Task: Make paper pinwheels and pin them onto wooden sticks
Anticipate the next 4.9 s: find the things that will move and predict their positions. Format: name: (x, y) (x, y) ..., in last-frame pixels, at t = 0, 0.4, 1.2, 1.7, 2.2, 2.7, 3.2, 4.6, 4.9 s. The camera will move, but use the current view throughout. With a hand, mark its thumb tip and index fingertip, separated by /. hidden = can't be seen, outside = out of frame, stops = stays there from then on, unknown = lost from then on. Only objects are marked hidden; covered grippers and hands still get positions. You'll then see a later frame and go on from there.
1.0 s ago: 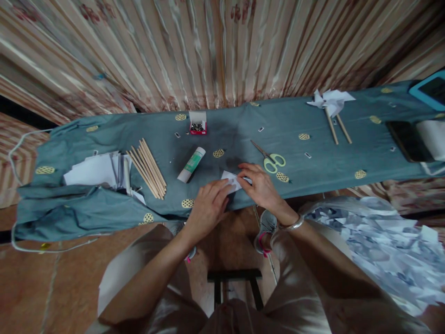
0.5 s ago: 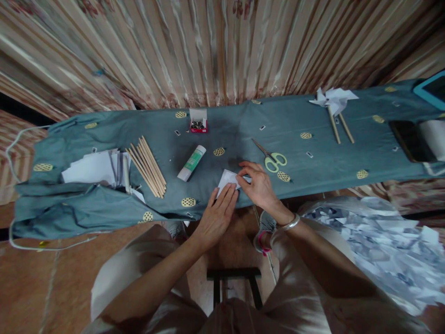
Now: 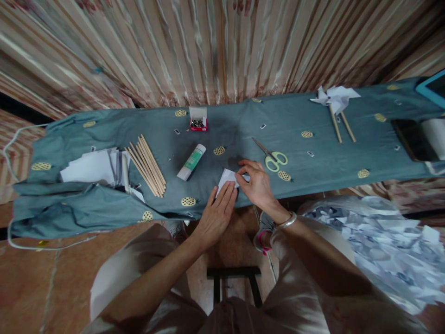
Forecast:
white paper square: (227, 181) (227, 180) (228, 181) (229, 179) (233, 182) (229, 181) (226, 181) (235, 190) (233, 186)
left hand: (229, 208)/(237, 190) (229, 207)/(236, 189) (229, 207)/(235, 190) (229, 208)/(235, 190) (215, 218)/(221, 200) (213, 220)/(220, 202) (213, 203)/(207, 178) (223, 200)/(230, 199) (223, 200)/(228, 197)
right hand: (239, 173)/(236, 177) (239, 173)/(236, 176) (238, 174)/(235, 176) (237, 178)/(240, 165) (258, 177)/(254, 169) (241, 180)/(238, 171) (243, 179)/(238, 179) (248, 198)/(240, 192) (249, 197)/(241, 194)

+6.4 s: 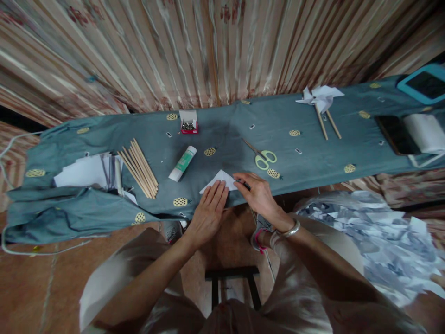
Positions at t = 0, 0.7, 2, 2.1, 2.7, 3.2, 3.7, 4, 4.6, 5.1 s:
white paper square: (221, 181) (221, 181) (222, 180) (222, 180) (222, 184) (222, 183) (220, 183) (218, 185) (205, 181) (216, 177)
left hand: (224, 208)/(229, 189) (226, 209)/(229, 188) (224, 208)/(228, 188) (222, 208)/(228, 188) (200, 213)/(205, 192) (202, 214)/(205, 192) (202, 214)/(204, 192) (203, 214)/(205, 192) (192, 179)/(197, 176) (209, 177)/(207, 176)
right hand: (235, 182)/(231, 178) (236, 181)/(231, 177) (230, 187)/(229, 172) (230, 187)/(230, 172) (245, 187)/(237, 177) (247, 183)/(237, 180) (233, 182)/(231, 171) (228, 185)/(226, 180) (218, 189)/(213, 192) (256, 166)/(246, 156)

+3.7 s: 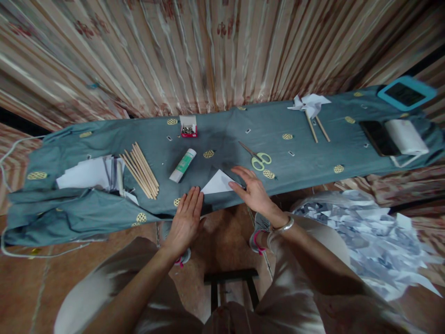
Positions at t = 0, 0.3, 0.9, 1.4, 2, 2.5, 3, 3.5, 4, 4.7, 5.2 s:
white paper square: (218, 184) (217, 185) (205, 180) (215, 177) (209, 158) (193, 150) (197, 153) stops
green-handled scissors: (255, 157) (255, 157) (255, 157) (254, 155) (245, 156) (219, 181) (212, 183) stops
left hand: (202, 214)/(204, 192) (202, 214)/(204, 193) (192, 179)/(198, 177) (208, 177)/(206, 176) (200, 159)/(198, 157) (185, 152)/(181, 148) (187, 156)/(185, 151) stops
right hand: (231, 182)/(229, 172) (226, 185)/(225, 180) (217, 188)/(212, 191) (253, 167)/(243, 157) (248, 163)/(248, 158) (220, 188)/(212, 188) (213, 193)/(205, 193) stops

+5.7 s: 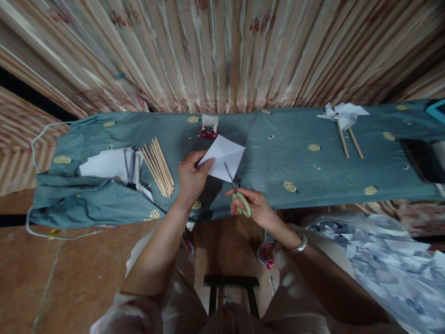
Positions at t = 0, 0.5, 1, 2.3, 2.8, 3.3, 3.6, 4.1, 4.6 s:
white paper square: (223, 158) (224, 158) (224, 158) (238, 180) (244, 165) (236, 167) (218, 153) (220, 153) (223, 154)
green-handled scissors: (234, 188) (235, 189) (235, 188) (274, 165) (270, 162) (262, 167) (251, 185) (240, 194) (240, 194)
left hand: (213, 159)/(211, 154) (214, 160)/(212, 154) (214, 160)/(213, 154) (232, 177)/(229, 168) (244, 176)/(242, 160) (243, 174)/(237, 172) (227, 161)/(221, 161) (228, 161)/(222, 160) (230, 163)/(225, 163)
right hand: (232, 200)/(225, 197) (232, 199)/(226, 198) (231, 199)/(226, 199) (257, 178)/(262, 167) (251, 173)/(259, 167) (246, 176)/(250, 174) (244, 187)/(240, 190) (232, 207)/(234, 210) (232, 208)/(234, 208)

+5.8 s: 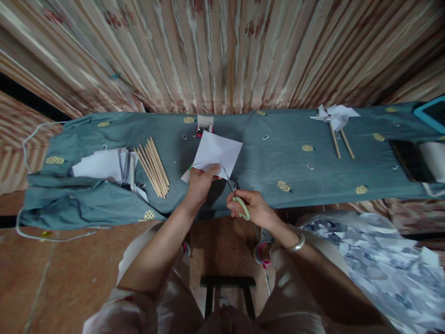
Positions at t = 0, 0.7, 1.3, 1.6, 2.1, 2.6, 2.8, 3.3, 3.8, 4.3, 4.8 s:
white paper square: (218, 154) (220, 158) (221, 159) (222, 160) (224, 160) (223, 160) (223, 160) (212, 154) (243, 188) (247, 176) (252, 169)
green-handled scissors: (233, 192) (235, 194) (235, 193) (235, 192) (235, 192) (235, 192) (235, 192) (234, 196) (269, 163) (277, 158) (285, 156)
left hand: (223, 165)/(218, 163) (224, 168)/(222, 166) (225, 168)/(222, 166) (227, 170)/(223, 167) (227, 171)/(225, 169) (228, 171)/(225, 168) (228, 170)/(224, 167) (218, 160)/(212, 153) (241, 191)/(238, 189) (236, 183)/(231, 189) (226, 174)/(226, 178)
right hand: (224, 206)/(227, 206) (226, 205)/(227, 205) (225, 206)/(229, 205) (226, 204)/(230, 206) (226, 204)/(230, 206) (225, 204)/(231, 206) (225, 204)/(230, 206) (227, 211)/(230, 209) (251, 173)/(254, 167) (258, 166)/(264, 162) (267, 161)/(272, 158)

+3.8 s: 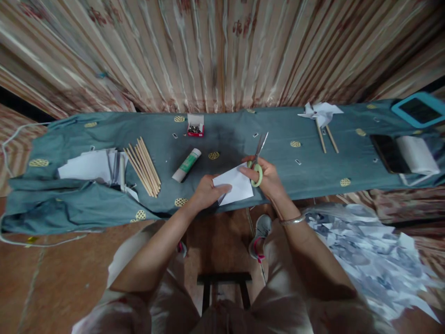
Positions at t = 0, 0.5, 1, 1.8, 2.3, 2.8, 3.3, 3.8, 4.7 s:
white paper square: (233, 185) (236, 173) (241, 166) (206, 154) (200, 151) (203, 152) (203, 152) (201, 153) (206, 156)
green-handled scissors: (257, 160) (264, 154) (272, 152) (239, 170) (224, 190) stops
left hand: (231, 187)/(229, 186) (226, 180)/(222, 187) (216, 171)/(216, 175) (197, 152)/(203, 151) (191, 149)/(200, 148) (193, 152)/(200, 151) (193, 151)/(199, 152) (192, 152)/(199, 152) (198, 155)/(204, 155)
right hand: (239, 169)/(243, 164) (246, 163)/(252, 158) (255, 158)/(260, 154) (230, 172)/(228, 177) (216, 198)/(218, 201) (214, 199)/(218, 203) stops

